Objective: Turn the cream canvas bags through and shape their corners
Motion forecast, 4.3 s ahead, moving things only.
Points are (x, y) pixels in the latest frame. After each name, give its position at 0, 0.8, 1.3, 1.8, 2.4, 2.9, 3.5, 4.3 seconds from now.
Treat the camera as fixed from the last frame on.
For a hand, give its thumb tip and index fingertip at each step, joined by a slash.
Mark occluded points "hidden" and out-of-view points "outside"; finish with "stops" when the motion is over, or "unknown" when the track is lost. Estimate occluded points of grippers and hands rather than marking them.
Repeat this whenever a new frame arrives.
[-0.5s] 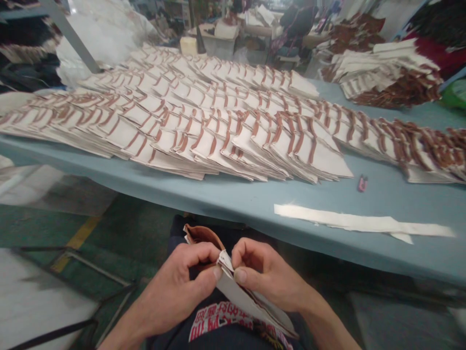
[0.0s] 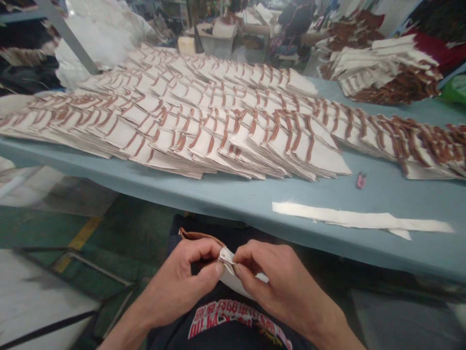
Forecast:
cream canvas bag with brown lining: (229, 272) (232, 268) (232, 267) (235, 273) (223, 268) (216, 268) (215, 268) (227, 267)
left hand: (221, 265)/(225, 278) (227, 265)/(229, 272) (228, 258)/(229, 268) (229, 253)/(226, 263) (224, 257)/(217, 274) (219, 255)/(213, 269) (213, 246)/(207, 271) (225, 240)/(226, 271)
right hand: (239, 264)/(236, 272) (243, 262)/(240, 270) (238, 254)/(238, 261) (236, 249)/(237, 258) (231, 258)/(233, 260) (224, 262)/(221, 265) (211, 258)/(223, 270) (245, 279)/(249, 297)

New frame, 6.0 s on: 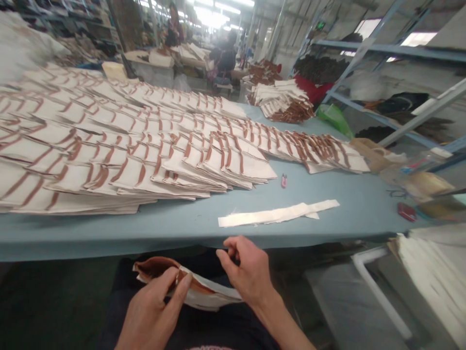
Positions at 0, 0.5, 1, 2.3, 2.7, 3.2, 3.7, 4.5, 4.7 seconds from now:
cream canvas bag with brown lining: (194, 291) (185, 309) (197, 303) (206, 292) (207, 292) (205, 304) (181, 304) (173, 349) outside
white fabric strip: (281, 213) (278, 214) (271, 217) (277, 213) (305, 211) (296, 203) (182, 256) (166, 288) (156, 295)
left hand: (188, 277)/(181, 295) (179, 276)/(174, 292) (199, 246)/(201, 242) (211, 237)/(208, 221) (212, 237)/(209, 220) (213, 246)/(216, 241) (239, 296)/(230, 306) (185, 287)/(200, 276) (191, 294)/(201, 304)
right hand: (220, 250)/(223, 250) (222, 223)/(226, 225) (210, 222)/(217, 228) (301, 185)/(295, 184) (350, 180)/(343, 180) (319, 167)/(314, 189) (200, 209)/(206, 226) (210, 275)/(208, 271) (158, 297)/(157, 296)

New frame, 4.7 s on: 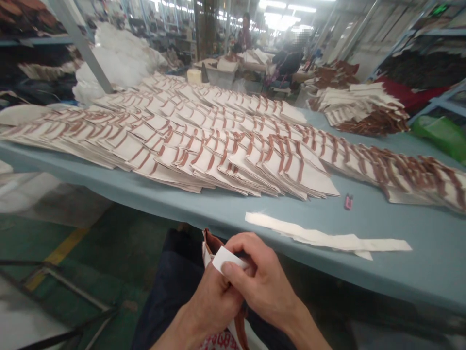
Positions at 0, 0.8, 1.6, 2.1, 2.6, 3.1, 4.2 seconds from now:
cream canvas bag with brown lining: (234, 316) (202, 303) (203, 274) (199, 279) (204, 273) (209, 272) (202, 295)
white fabric strip: (226, 260) (218, 276) (220, 272) (217, 267) (218, 262) (221, 262) (210, 279)
left hand: (254, 273)/(261, 286) (194, 288)/(190, 307) (202, 248)/(207, 269) (205, 251)/(200, 276) (205, 248)/(203, 271) (211, 260)/(213, 261) (198, 267)/(205, 280)
right hand: (230, 262)/(228, 261) (217, 272)/(219, 288) (216, 260)/(220, 276) (214, 255)/(218, 267) (213, 250)/(216, 260) (215, 248)/(215, 254) (207, 268)/(208, 276)

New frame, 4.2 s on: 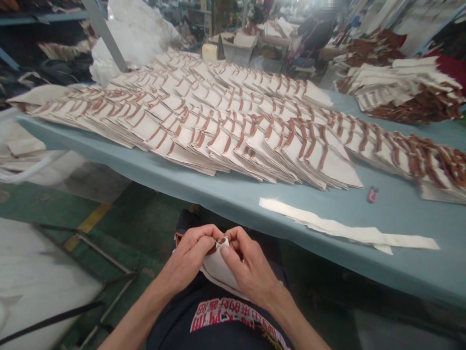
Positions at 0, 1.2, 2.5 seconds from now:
cream canvas bag with brown lining: (220, 266) (224, 257) (234, 264)
white fabric strip: (227, 253) (242, 267) (241, 290)
left hand: (217, 242)/(222, 254) (219, 228)/(217, 239) (234, 253)/(239, 263)
right hand: (225, 243)/(225, 250) (270, 248)/(267, 239) (247, 233)/(257, 258)

